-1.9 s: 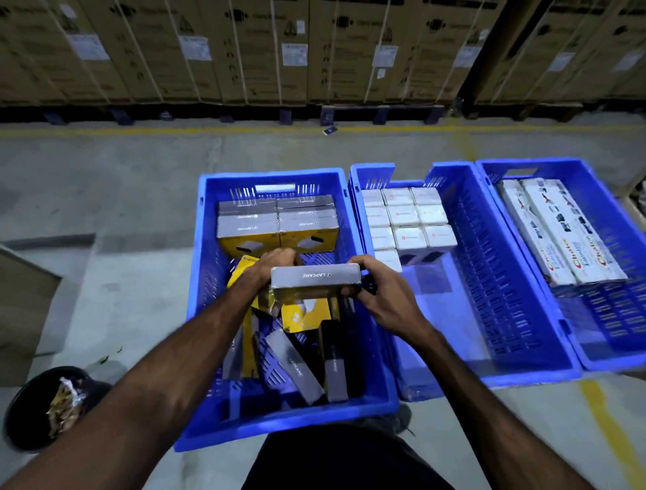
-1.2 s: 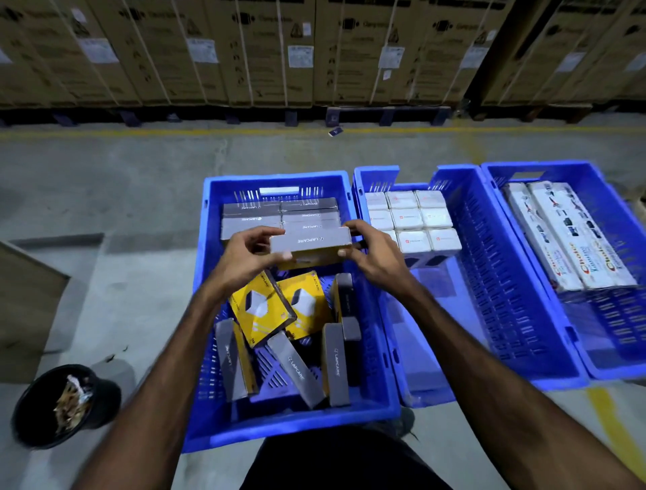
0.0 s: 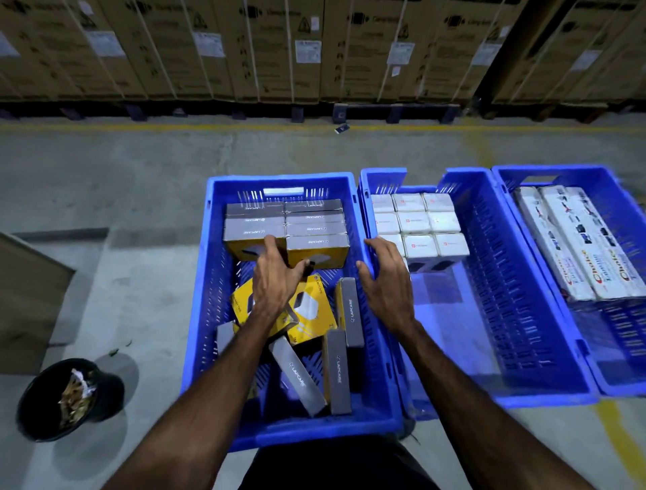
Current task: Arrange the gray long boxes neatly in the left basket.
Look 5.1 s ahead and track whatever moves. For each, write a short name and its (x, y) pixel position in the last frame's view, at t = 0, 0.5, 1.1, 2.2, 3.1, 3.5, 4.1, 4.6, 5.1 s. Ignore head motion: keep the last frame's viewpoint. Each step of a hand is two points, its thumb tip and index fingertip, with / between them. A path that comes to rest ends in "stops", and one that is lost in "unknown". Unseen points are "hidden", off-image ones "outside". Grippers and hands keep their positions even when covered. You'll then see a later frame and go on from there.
gray and yellow box: (252, 305) (246, 317) (224, 330) (185, 358) (248, 251) (245, 249) (245, 258) stops
left hand: (311, 263)/(279, 250) (305, 304)/(260, 271) (259, 296)/(224, 259) (260, 285)/(234, 268) (265, 255)/(257, 234) (253, 259)/(252, 235) (252, 275)/(261, 233) (265, 315)/(259, 304) (284, 363)/(293, 358)
right hand: (364, 262)/(369, 243) (363, 264)/(367, 245) (354, 267)/(356, 246) (307, 329)/(304, 315) (350, 315)/(348, 302) (351, 315)/(349, 303) stops

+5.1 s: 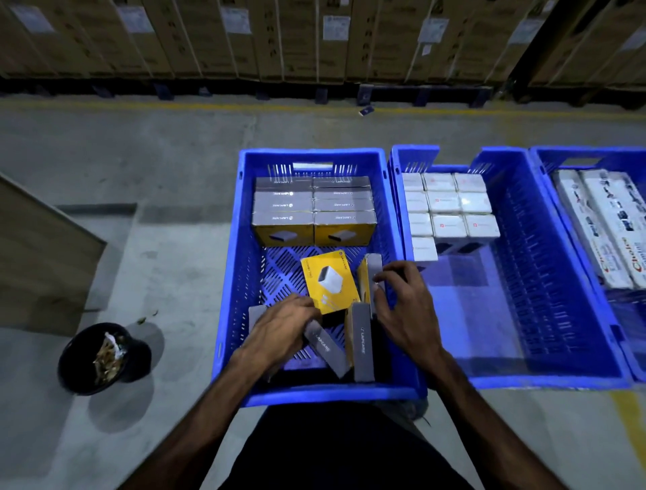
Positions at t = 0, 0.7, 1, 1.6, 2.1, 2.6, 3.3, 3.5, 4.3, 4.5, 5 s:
gray and yellow box: (326, 348) (286, 253) (287, 229) (288, 234) (289, 236) (286, 237) (298, 253) (302, 253) (294, 236) (286, 239) (286, 239)
left hand: (311, 330)/(319, 326) (269, 262)/(270, 233) (269, 242)/(264, 223) (271, 236)/(265, 230) (267, 241)/(268, 237) (280, 281)/(280, 234) (305, 237)/(288, 222) (290, 228)/(269, 215) (288, 232)/(279, 246) (350, 253)/(352, 244) (322, 274)/(319, 247)

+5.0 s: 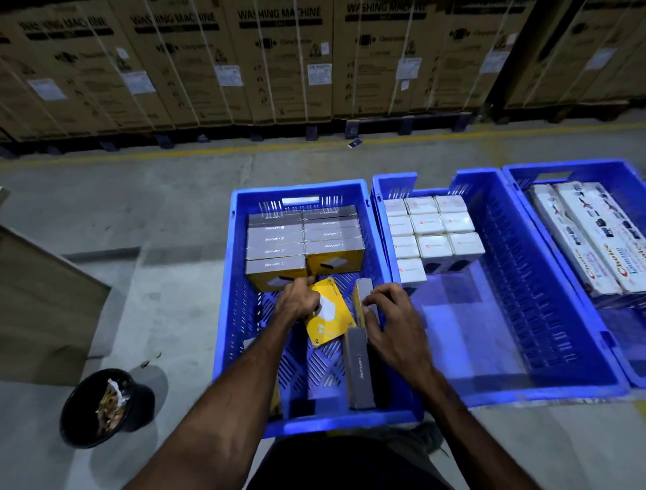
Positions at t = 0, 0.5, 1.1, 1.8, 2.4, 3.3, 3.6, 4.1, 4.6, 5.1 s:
gray and yellow box: (329, 311) (327, 313) (326, 324) (299, 314) (310, 300) (342, 251) (339, 254) (337, 264) stops
gray and yellow box: (362, 299) (362, 299) (362, 299) (362, 299) (362, 299) (362, 299) (362, 299) (362, 299) (364, 307) (353, 311)
left hand: (315, 302)/(312, 276) (319, 297)/(310, 277) (341, 328)/(300, 299) (302, 287)/(294, 285) (313, 295)/(304, 276) (341, 263)/(330, 244) (325, 269)/(323, 238) (325, 285)/(320, 242) (384, 305)/(358, 295) (374, 309)/(349, 307)
right hand: (369, 309)/(368, 306) (368, 308)/(368, 306) (368, 309)/(368, 309) (358, 302)/(360, 284) (352, 285)/(357, 270) (384, 295)/(388, 271) stops

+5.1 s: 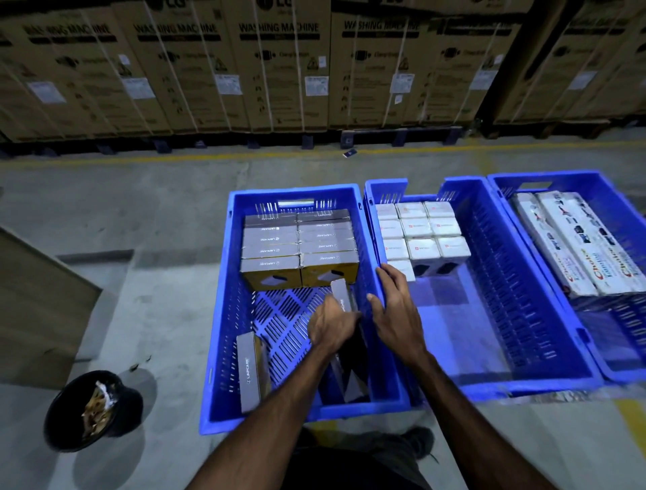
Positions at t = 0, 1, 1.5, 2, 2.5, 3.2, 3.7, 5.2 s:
gray and yellow box: (343, 301) (326, 276) (317, 265) (331, 265) (337, 272) (328, 279) stops
gray and yellow box: (351, 376) (351, 376) (351, 376) (351, 376) (351, 376) (353, 352) (311, 326) (271, 273)
left hand: (365, 306)/(340, 305) (302, 285)/(313, 258) (312, 276)/(308, 266) (327, 278)/(326, 260) (330, 285)/(331, 261) (325, 334)/(341, 329) (305, 338)/(295, 311) (280, 284)/(274, 267)
right hand: (374, 295)/(379, 268) (361, 305)/(362, 282) (361, 310)/(359, 284) (373, 297)/(385, 270) (372, 295)/(383, 268) (373, 307)/(376, 295) (353, 330)/(354, 304) (373, 309)/(375, 278)

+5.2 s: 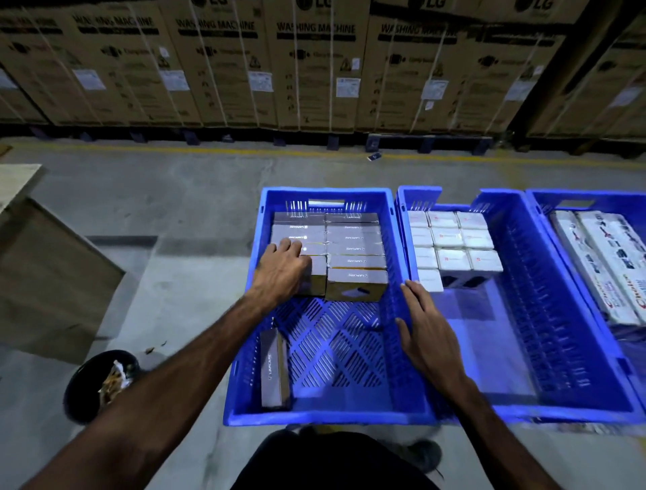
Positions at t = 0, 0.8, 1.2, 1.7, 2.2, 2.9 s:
gray and yellow box: (307, 272) (302, 284) stops
gray and yellow box: (274, 368) (282, 379) (291, 380) (315, 347) (301, 303) (304, 298)
left hand: (307, 283)/(301, 265) (279, 343)/(303, 337) (283, 348)/(289, 345) (314, 347)/(310, 326) (293, 296)/(290, 280) (305, 313)/(285, 281)
right hand: (400, 317)/(405, 286) (401, 318)/(407, 290) (390, 318)/(392, 295) (356, 339)/(357, 311) (370, 307)/(368, 289) (378, 314)/(376, 309)

